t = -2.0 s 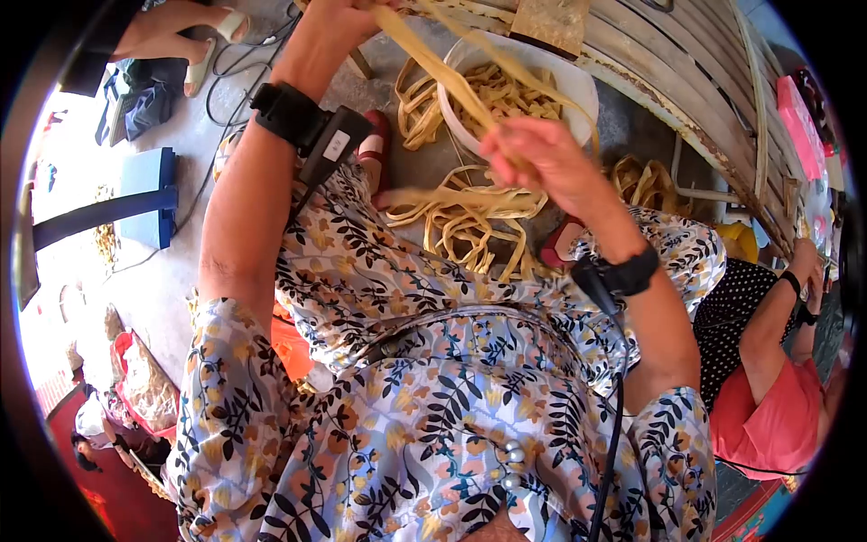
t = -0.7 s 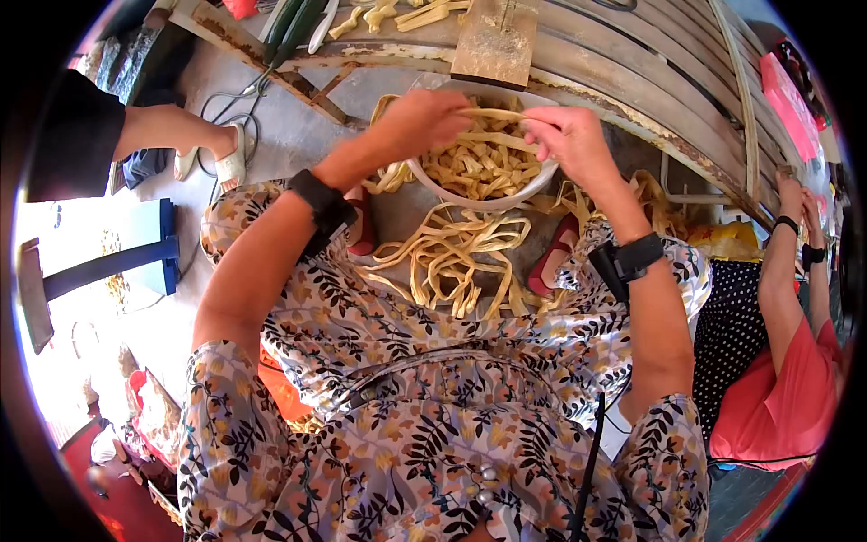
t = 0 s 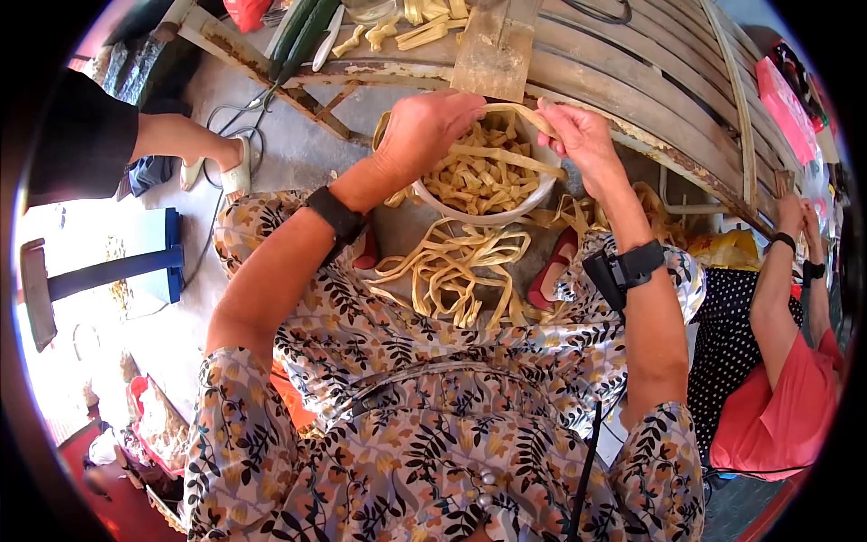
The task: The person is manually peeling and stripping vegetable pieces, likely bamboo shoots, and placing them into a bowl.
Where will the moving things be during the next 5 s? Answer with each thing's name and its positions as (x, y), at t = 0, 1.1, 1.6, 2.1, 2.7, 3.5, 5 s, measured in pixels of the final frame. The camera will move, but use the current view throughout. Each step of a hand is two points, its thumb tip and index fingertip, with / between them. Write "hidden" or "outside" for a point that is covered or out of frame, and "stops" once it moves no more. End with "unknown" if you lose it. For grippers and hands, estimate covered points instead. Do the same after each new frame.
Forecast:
long yellow strip: (512, 110) (519, 124) (509, 123) (540, 100) (526, 115) (505, 105) (438, 54)
left hand: (476, 116)/(478, 103) (508, 121)/(522, 128) (513, 113)/(505, 111) (516, 101)/(529, 120) (504, 118)/(502, 144) (484, 104)/(478, 133) (456, 28)/(470, 44)
right hand: (540, 107)/(532, 119) (514, 122)/(518, 97) (506, 121)/(503, 121) (568, 87)/(568, 91) (537, 108)/(533, 109) (525, 92)/(511, 92) (518, 84)/(516, 74)

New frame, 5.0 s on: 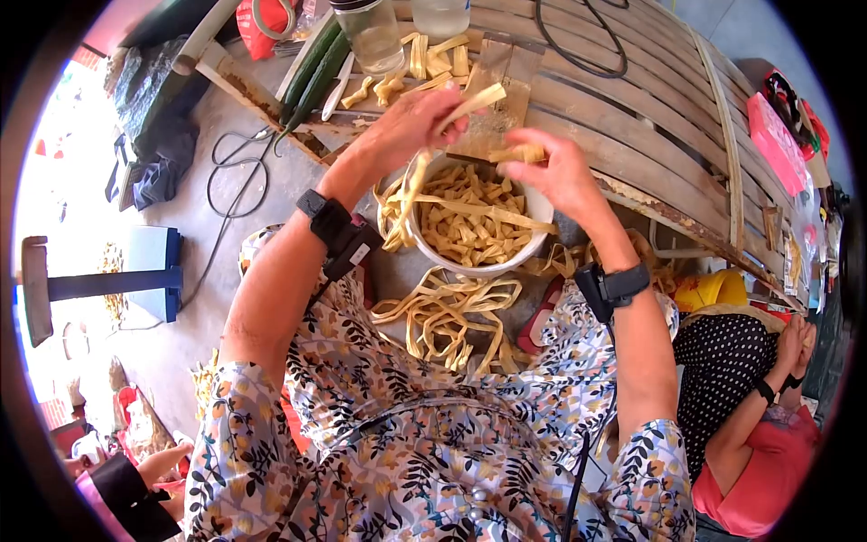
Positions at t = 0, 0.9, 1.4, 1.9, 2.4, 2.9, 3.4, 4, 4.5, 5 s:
long yellow strip: (447, 122) (492, 190) (505, 177) (505, 165) (529, 157) (522, 168) (520, 173) (501, 100) (496, 67) (472, 98)
left hand: (465, 99)/(475, 113) (476, 158)/(474, 162) (500, 170)/(517, 188) (504, 170)/(496, 162) (506, 160)/(510, 177) (498, 174)/(494, 193) unknown
right hand: (516, 154)/(515, 142) (506, 210)/(480, 219) (499, 177)/(496, 157) (499, 175)/(499, 175) (556, 140)/(550, 135) (542, 147)/(530, 148) (523, 169)/(514, 161) (553, 98)/(547, 99) (536, 67)/(534, 70) (520, 146)/(523, 143)

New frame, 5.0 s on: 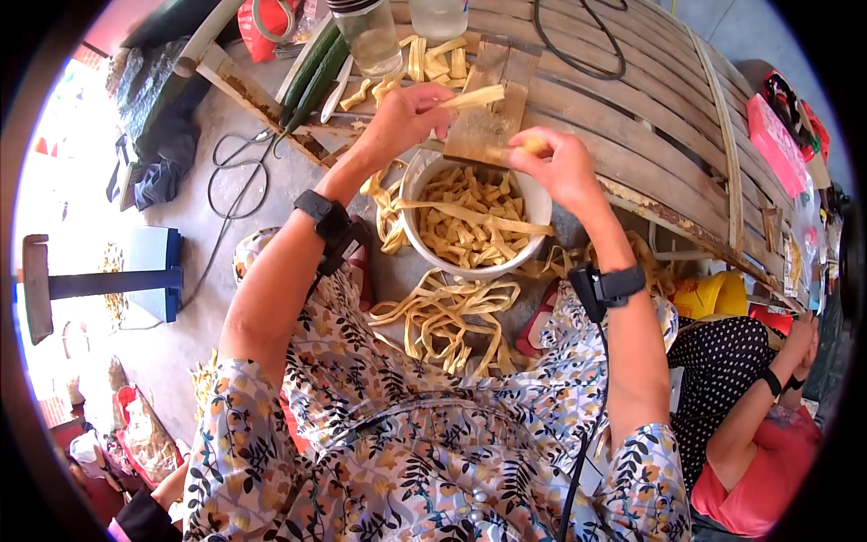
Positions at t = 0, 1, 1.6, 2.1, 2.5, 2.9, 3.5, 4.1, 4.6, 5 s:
long yellow strip: (467, 100) (509, 163) (503, 158) (499, 171) (492, 180) (507, 178) (513, 167) stops
left hand: (452, 112)/(457, 108) (489, 164)/(496, 190) (486, 150)/(495, 158) (491, 156)/(487, 166) (489, 168)/(490, 162) (510, 183)/(505, 166) (494, 177)/(499, 194) (490, 178)/(491, 200) (511, 172)/(513, 166) (512, 163)/(518, 182)
right hand: (516, 147)/(518, 145) (502, 175)/(482, 171) (503, 165)/(507, 153) (491, 170)/(492, 176) (496, 177)/(497, 174) (513, 163)/(512, 162) (524, 162)/(519, 153) (535, 151)/(532, 159) (527, 152)/(522, 161) (523, 151)/(517, 160)

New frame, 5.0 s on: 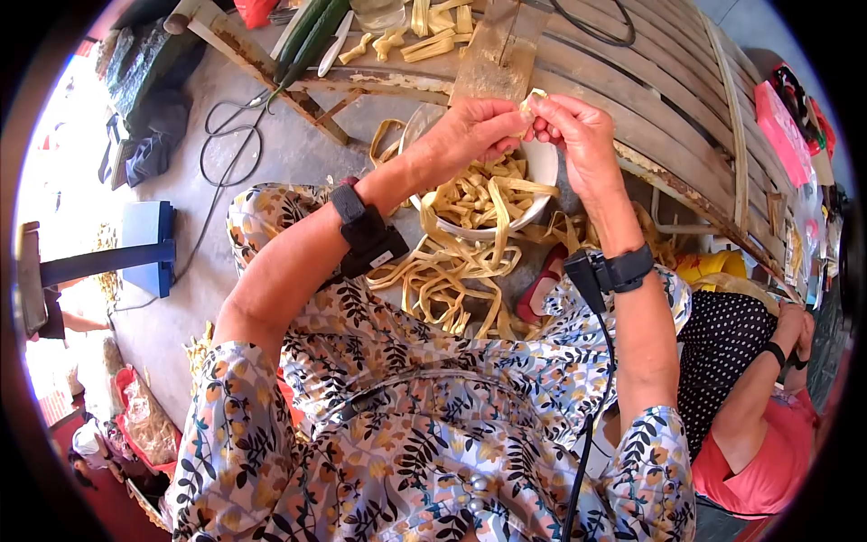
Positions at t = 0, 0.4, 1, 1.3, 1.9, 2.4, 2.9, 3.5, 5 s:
long yellow strip: (526, 114) (520, 116) (516, 114) (511, 109) (490, 19) (492, 17) (429, 95) (521, 121) (521, 120)
left hand: (524, 114)/(529, 135) (525, 136)/(518, 140) (498, 125)/(506, 135) (489, 117)/(499, 127) (462, 17)/(460, 30) (463, 14)/(462, 23) (445, 28)/(463, 45) (495, 125)/(499, 115) (505, 105)/(511, 117)
right hand: (536, 102)/(529, 113) (532, 101)/(526, 108) (523, 113)/(519, 106) (537, 97)/(529, 101) (553, 26)/(546, 28) (554, 24)/(547, 28) (572, 65)/(548, 77) (560, 97)/(550, 100) (515, 120)/(513, 119)

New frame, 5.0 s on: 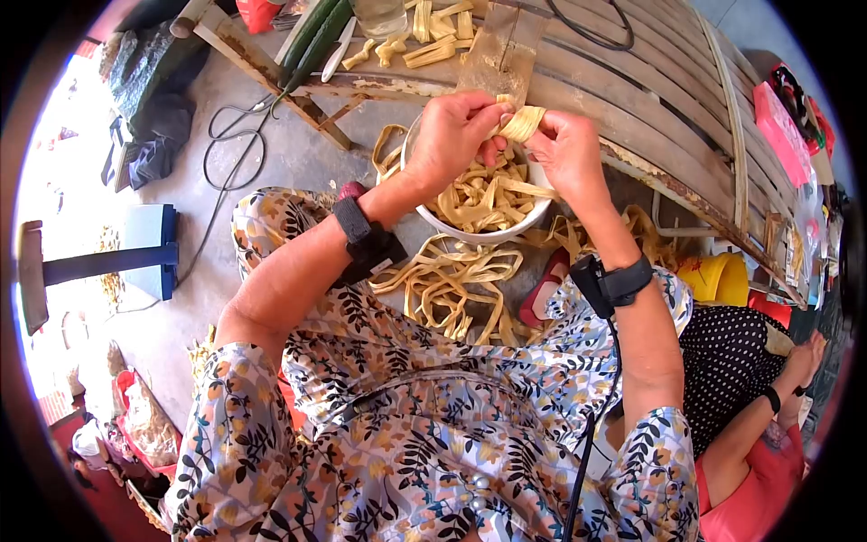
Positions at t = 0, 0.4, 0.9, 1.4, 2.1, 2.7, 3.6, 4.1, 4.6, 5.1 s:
long yellow strip: (520, 123) (517, 128) (537, 121) (519, 126) (493, 27) (444, 117) (541, 148) (527, 104) (544, 77) (525, 136)
left hand: (504, 109)/(510, 121) (515, 128)/(504, 116) (508, 128)/(511, 148) (497, 123)/(499, 148) (468, 27)/(465, 37) (453, 37)/(454, 46) (512, 141)/(516, 130) (500, 120)/(507, 146) (515, 76)/(530, 111) (528, 145)/(546, 175)
right hand: (514, 124)/(513, 123) (514, 136)/(511, 128) (567, 103)/(558, 96) (536, 116)/(530, 120) (545, 32)/(544, 34) (542, 53)/(542, 55) (547, 111)/(533, 124) (554, 115)/(506, 121) (616, 106)/(537, 89) (511, 143)/(498, 121)

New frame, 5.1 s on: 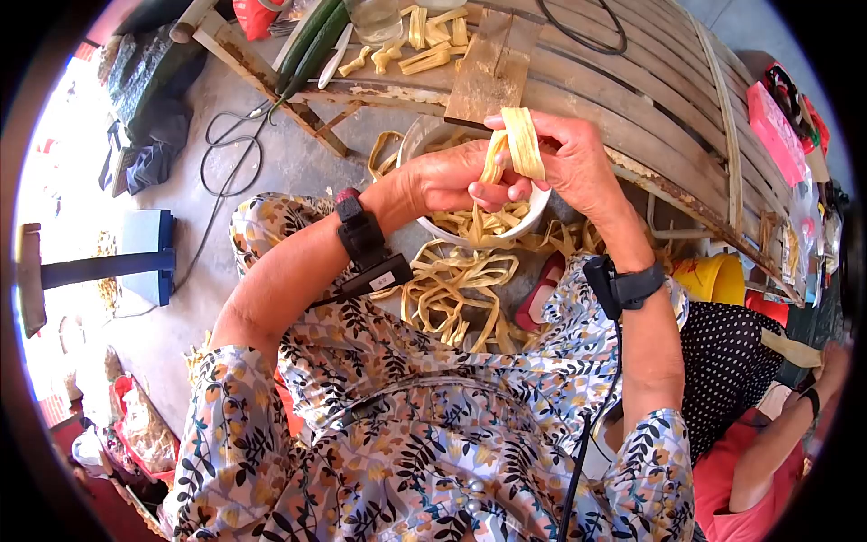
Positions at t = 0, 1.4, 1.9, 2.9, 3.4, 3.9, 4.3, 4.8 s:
long yellow strip: (519, 142) (525, 125) (520, 130) (488, 39) (482, 43) (440, 122) (505, 132) (510, 154)
left hand: (523, 151)/(540, 180) (495, 130)/(500, 148) (495, 137)/(496, 157) (476, 38)/(474, 50) (466, 42)/(464, 49) (469, 72)/(495, 99) (491, 129)/(501, 144) (501, 154)/(502, 143)
right hand: (505, 150)/(492, 128) (554, 108)/(549, 103) (513, 134)/(507, 133) (547, 38)/(539, 45) (536, 44)/(530, 51) (525, 122)/(522, 123) (544, 117)/(534, 107) (518, 146)/(511, 161)

